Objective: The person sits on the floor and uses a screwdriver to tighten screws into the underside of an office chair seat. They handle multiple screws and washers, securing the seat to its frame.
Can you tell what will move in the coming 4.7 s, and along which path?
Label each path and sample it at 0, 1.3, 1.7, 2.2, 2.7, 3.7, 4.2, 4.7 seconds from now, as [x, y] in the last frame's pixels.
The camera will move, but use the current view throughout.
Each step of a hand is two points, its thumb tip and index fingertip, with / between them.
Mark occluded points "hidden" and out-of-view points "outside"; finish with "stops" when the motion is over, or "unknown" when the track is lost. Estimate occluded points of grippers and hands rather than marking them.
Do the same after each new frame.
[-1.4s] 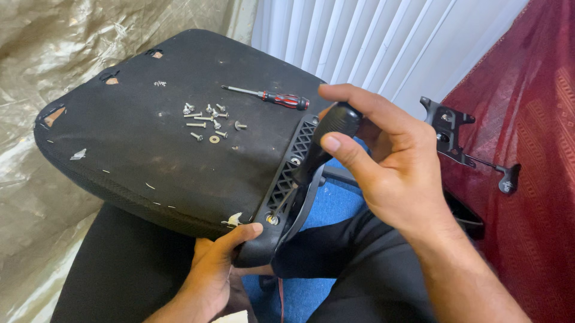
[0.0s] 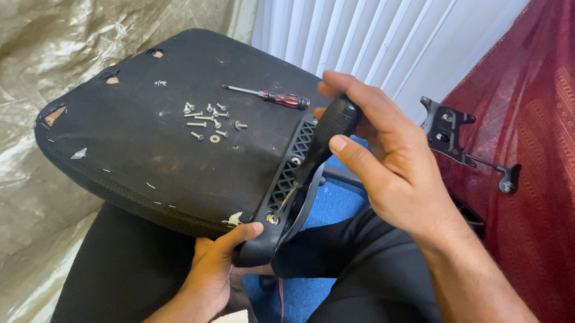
left hand: [258, 221]/[252, 227] [255, 221]/[245, 222] [256, 223]/[250, 230] [256, 219]/[244, 224] [256, 223]/[250, 227] [257, 225]/[252, 230] [254, 222]/[239, 225] [256, 222]/[250, 225]
right hand: [329, 146]/[329, 82] [328, 137]/[330, 79] [336, 133]/[333, 78] [332, 137]/[336, 77] [317, 145]/[330, 83] [313, 150]/[323, 85] [322, 148]/[331, 80] [331, 140]/[333, 81]

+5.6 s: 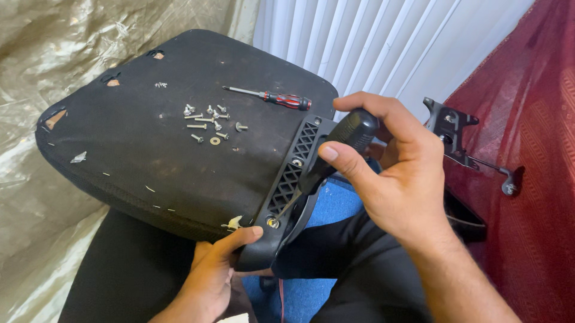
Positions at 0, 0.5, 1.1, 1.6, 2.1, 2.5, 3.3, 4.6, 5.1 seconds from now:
black-handled screwdriver: [322, 166] [358, 161] [359, 230] [358, 205] [366, 207] [353, 221] [307, 239] [304, 237] [300, 238]
short metal screw: [222, 135] [222, 135] [222, 135] [222, 138] [258, 139] [280, 156] [279, 157] [286, 155] [282, 151]
left hand: [254, 234]/[257, 237] [236, 243]/[230, 223] [194, 251]/[194, 258] [221, 165]/[220, 150] [254, 163]/[252, 157] [274, 177]/[276, 173] [274, 175]/[278, 170] [280, 174]/[281, 169] [273, 167]/[274, 165]
right hand: [327, 147]/[342, 104] [376, 129]/[395, 102] [392, 201]/[399, 189] [384, 177]/[393, 164] [392, 179]/[401, 167] [366, 176]/[360, 173] [300, 197]/[294, 192] [294, 194]/[290, 188] [296, 195]/[295, 186]

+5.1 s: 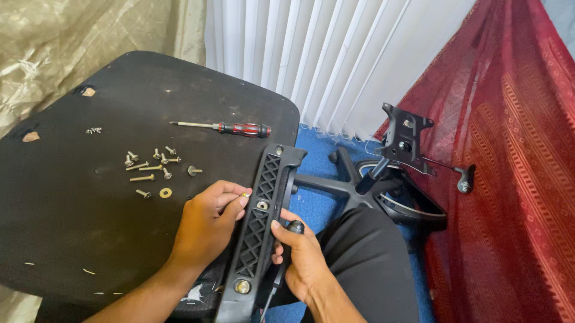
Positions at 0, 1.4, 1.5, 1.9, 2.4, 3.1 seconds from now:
short metal screw: [246, 195] [260, 205] stops
left hand: [245, 197]/[246, 194] [256, 207]/[255, 199] [256, 205]/[254, 199] [257, 208]/[256, 200] [256, 207]/[262, 198] [258, 207]/[261, 199]

